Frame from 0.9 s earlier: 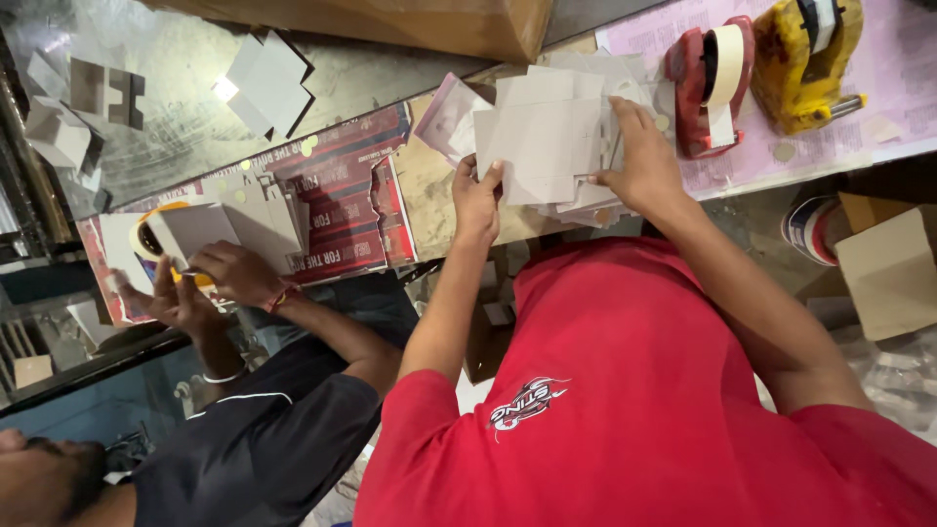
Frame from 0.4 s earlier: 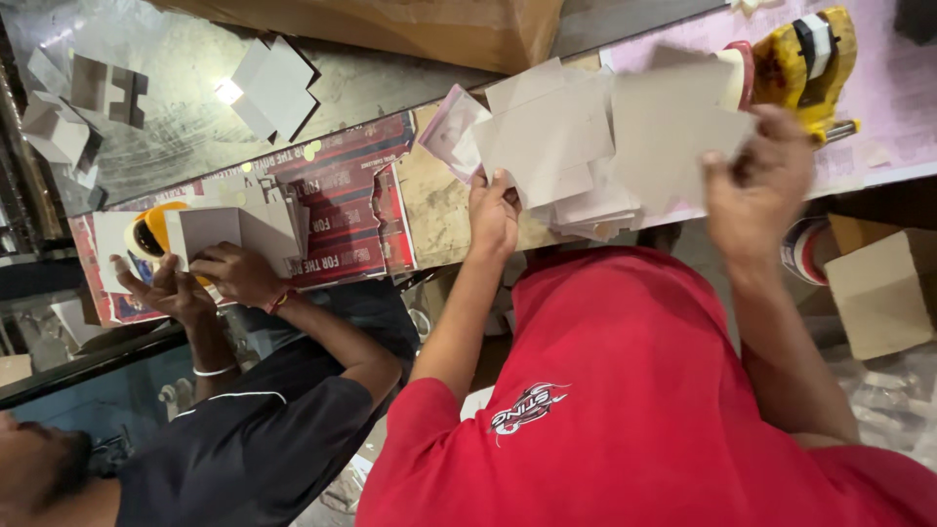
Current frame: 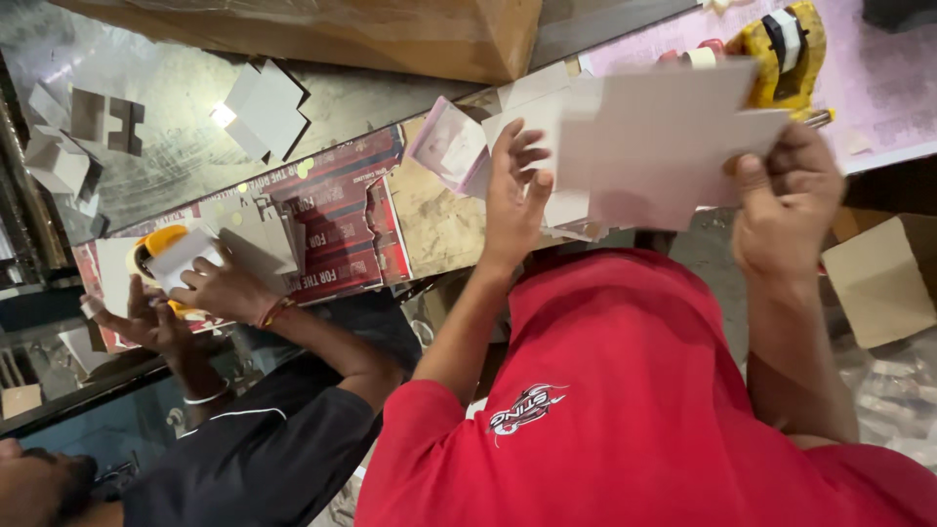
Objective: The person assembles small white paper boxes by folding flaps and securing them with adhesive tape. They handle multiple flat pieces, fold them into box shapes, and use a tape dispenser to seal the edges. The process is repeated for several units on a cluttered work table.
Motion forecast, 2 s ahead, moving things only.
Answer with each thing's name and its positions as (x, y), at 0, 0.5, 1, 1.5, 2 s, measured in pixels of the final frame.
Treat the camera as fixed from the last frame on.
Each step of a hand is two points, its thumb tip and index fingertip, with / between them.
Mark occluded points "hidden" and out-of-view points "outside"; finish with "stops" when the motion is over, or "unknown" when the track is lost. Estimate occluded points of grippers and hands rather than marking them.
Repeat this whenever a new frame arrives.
white paper box blank with pink inner side: (662, 143) (617, 203) (631, 152) (643, 179) (645, 179)
left hand: (546, 173)/(525, 132) (545, 190)/(583, 184) (600, 225)/(605, 218) (585, 188)/(545, 120) (606, 198)/(593, 136)
right hand: (743, 152)/(759, 130) (648, 190)/(633, 163) (704, 119)/(680, 102) (688, 151)/(694, 113) (656, 169)/(683, 140)

